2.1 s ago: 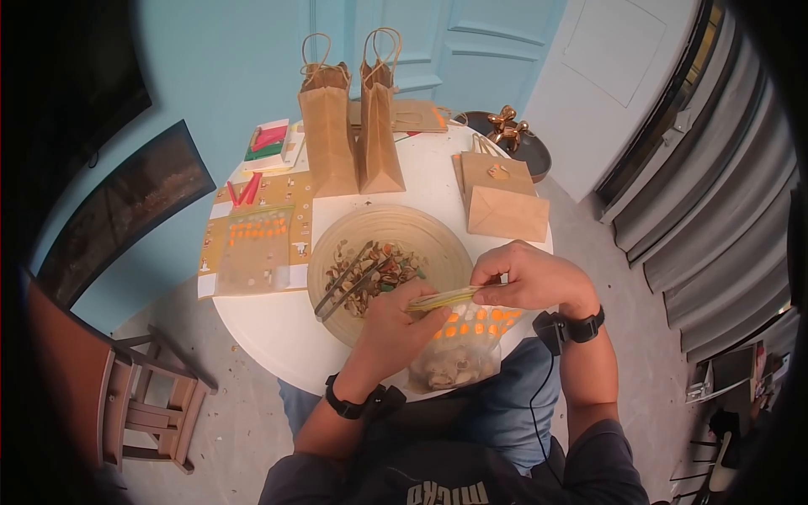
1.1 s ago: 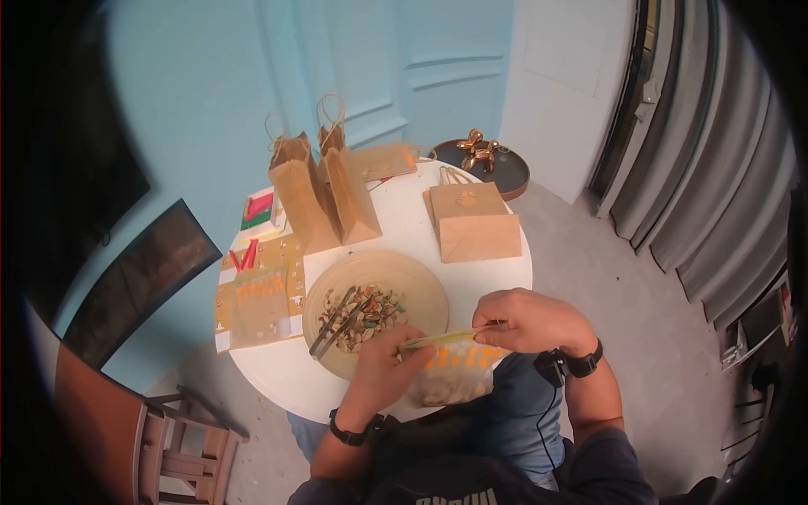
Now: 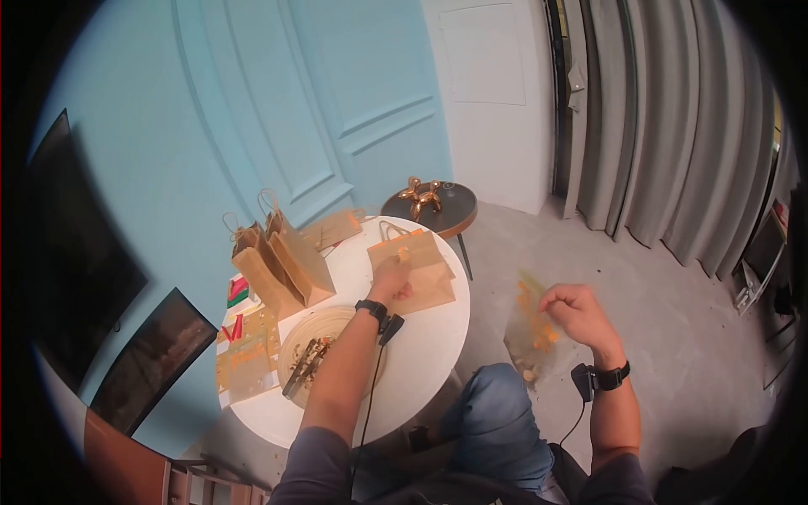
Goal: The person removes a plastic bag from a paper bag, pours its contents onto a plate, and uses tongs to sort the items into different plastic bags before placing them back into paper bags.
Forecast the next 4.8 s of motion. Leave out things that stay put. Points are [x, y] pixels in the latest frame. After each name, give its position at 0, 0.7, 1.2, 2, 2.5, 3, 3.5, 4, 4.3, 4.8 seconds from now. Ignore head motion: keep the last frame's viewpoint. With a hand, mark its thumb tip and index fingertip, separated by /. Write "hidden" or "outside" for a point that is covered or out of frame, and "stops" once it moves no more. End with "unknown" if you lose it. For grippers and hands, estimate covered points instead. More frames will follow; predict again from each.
filled zip bag with orange print: [532, 331] [502, 317] [515, 336] [543, 323] [476, 383] [465, 378] [433, 392] [425, 381] [389, 419] [416, 274]
brown paper bag with sticker: [418, 271] [422, 268] [449, 310] [444, 306] [435, 349] [427, 333] [396, 325] [383, 322] [397, 339] [401, 340]
left hand: [408, 261]/[407, 272] [381, 294]/[380, 288] [403, 348]/[400, 337] [378, 366]/[362, 346] [385, 378]/[372, 360] [362, 406]/[364, 391] [367, 390]/[359, 372] [351, 392]/[358, 371] [357, 397]/[369, 378] [362, 402]/[374, 387]
right hand: [552, 306]/[541, 310] [507, 285]/[499, 297] [511, 276]/[498, 283] [514, 279]/[531, 297] [446, 323]/[470, 336] [453, 303]/[478, 314] [409, 321]/[441, 336] [406, 350]/[459, 366] [412, 318]/[454, 387] [441, 162]/[439, 216]

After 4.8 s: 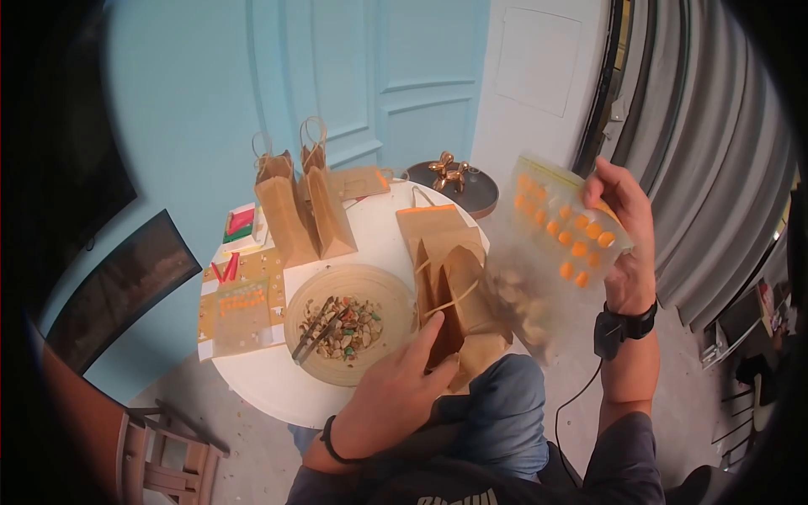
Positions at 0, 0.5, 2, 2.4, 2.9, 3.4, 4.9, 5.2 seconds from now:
filled zip bag with orange print: [550, 250] [497, 254] [489, 323] hidden hidden hidden hidden hidden
brown paper bag with sticker: [462, 316] [496, 353] [503, 342] [501, 320] [504, 315] [511, 285] [362, 193] [362, 193]
left hand: [431, 381]/[451, 365] [444, 390]/[465, 376] [466, 406]/[488, 380] [473, 382]/[492, 358] [520, 377]/[524, 344] [475, 385]/[472, 334] [361, 356]/[345, 316] [373, 361]/[361, 321]
right hand: [605, 156]/[598, 203] [556, 160]/[541, 194] [547, 304]/[546, 332] [540, 297]/[552, 322] [513, 387]/[513, 354] [557, 291]/[552, 278] [439, 211]/[443, 190] [473, 243]/[466, 229]

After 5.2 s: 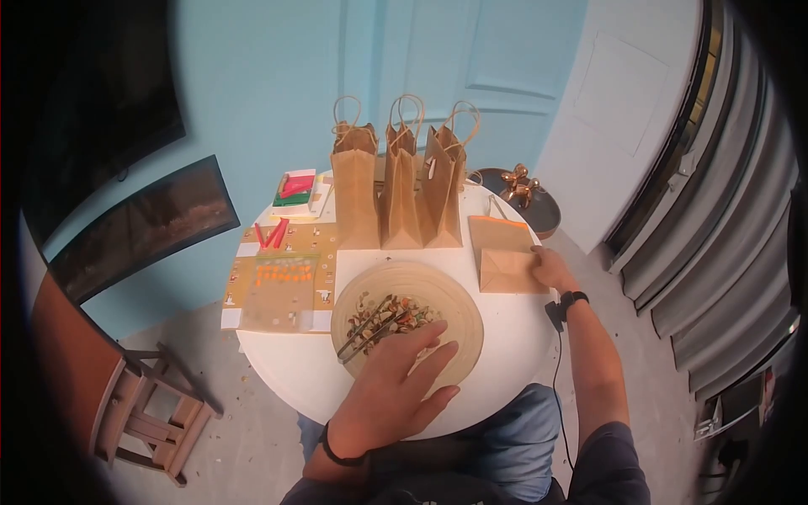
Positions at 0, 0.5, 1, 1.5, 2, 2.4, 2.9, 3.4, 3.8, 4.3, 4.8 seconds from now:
flat paper bag with orange trim: [508, 255] [538, 258] [511, 289] [505, 271] stops
clear zip bag with orange print and green seal: [280, 290] [280, 290] [280, 290] [280, 290] [284, 294] [376, 373] [447, 407] [471, 394] [488, 355] [477, 340] [504, 344]
left hand: [450, 389]/[455, 348] [459, 364]/[449, 328] [433, 365]/[415, 325] [292, 329]/[295, 322] [289, 334]/[288, 330] [370, 417]/[371, 413] [447, 452]/[447, 439] [493, 455]/[484, 438] [443, 351]/[433, 336] [461, 363]/[460, 359] [472, 374]/[469, 361]
right hand: [538, 268]/[533, 251] [580, 262]/[583, 259] [538, 298]/[541, 284] [508, 319]/[507, 309] [487, 343]/[484, 319] [395, 406]/[395, 400] [519, 350]/[505, 370] [507, 391]/[505, 395] [521, 333]/[520, 335] [487, 355]/[481, 345] [499, 373]/[493, 365]

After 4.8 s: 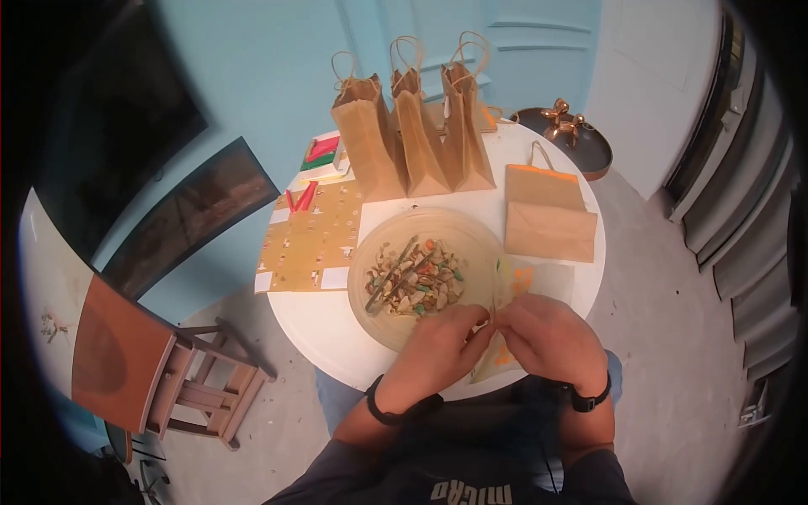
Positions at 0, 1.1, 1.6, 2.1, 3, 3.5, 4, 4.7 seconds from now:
clear zip bag with orange print and green seal: [524, 297] [504, 296] [519, 327] [529, 317] [537, 292] [554, 292] [551, 295] [539, 300]
metal tongs: [393, 274] [393, 274] [393, 274] [393, 274] [405, 263] [404, 242] [383, 259] [391, 291]
left hand: [485, 331]/[483, 315] [442, 298]/[437, 306] [446, 307]/[442, 314] outside [405, 288]/[386, 277] [401, 251]/[387, 245] [378, 272]/[359, 273] [388, 309]/[366, 302]
right hand: [512, 332]/[502, 322] [534, 323]/[540, 314] [540, 358]/[562, 353] [530, 304]/[547, 309] [536, 263]/[550, 280] [550, 261]/[561, 277] [545, 261]/[557, 278] [533, 265]/[545, 281]

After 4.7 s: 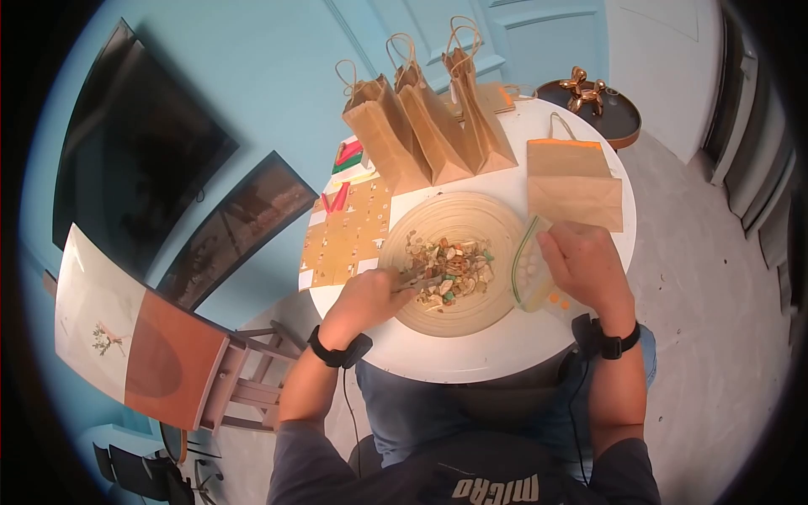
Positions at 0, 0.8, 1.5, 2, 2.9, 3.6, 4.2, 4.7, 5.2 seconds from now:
metal tongs: [418, 276] [423, 259] [415, 233] [424, 274] [421, 266] [435, 242] [442, 273] [439, 272] [468, 260]
left hand: [413, 293]/[393, 288] [412, 273]/[402, 272] [414, 245]/[396, 247] [418, 286]/[401, 283] [411, 281]/[402, 278] [431, 260]/[417, 255] [439, 287]/[426, 278] [435, 283]/[426, 281] [463, 276]/[451, 268]
right hand: [542, 236]/[559, 252] [527, 239]/[542, 254] [538, 227]/[553, 246] [534, 229]/[549, 248] stops

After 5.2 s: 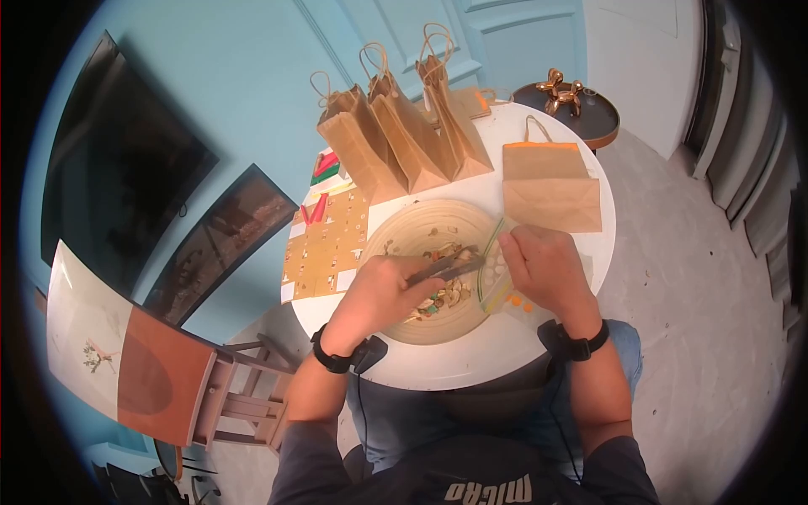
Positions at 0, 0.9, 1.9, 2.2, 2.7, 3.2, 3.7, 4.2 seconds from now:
clear zip bag with orange print and green seal: [502, 273] [509, 267] [507, 271] [514, 263] [520, 260] [518, 261] [508, 268] [516, 261]
metal tongs: [443, 268] [436, 280] [458, 275] [439, 237] [435, 273] [424, 283] [416, 280] [450, 257]
left hand: [437, 284]/[426, 277] [428, 292]/[413, 284] [449, 290]/[436, 278] [435, 253]/[418, 249] [424, 285]/[414, 275] [420, 302]/[409, 288] [411, 294]/[404, 289] [445, 276]/[426, 269]
right hand: [503, 238]/[520, 254] [515, 234]/[531, 251] [509, 235]/[524, 253] [525, 229]/[537, 247] [533, 226]/[546, 246] [529, 228]/[543, 247] [514, 235]/[530, 253] [530, 225]/[543, 244]

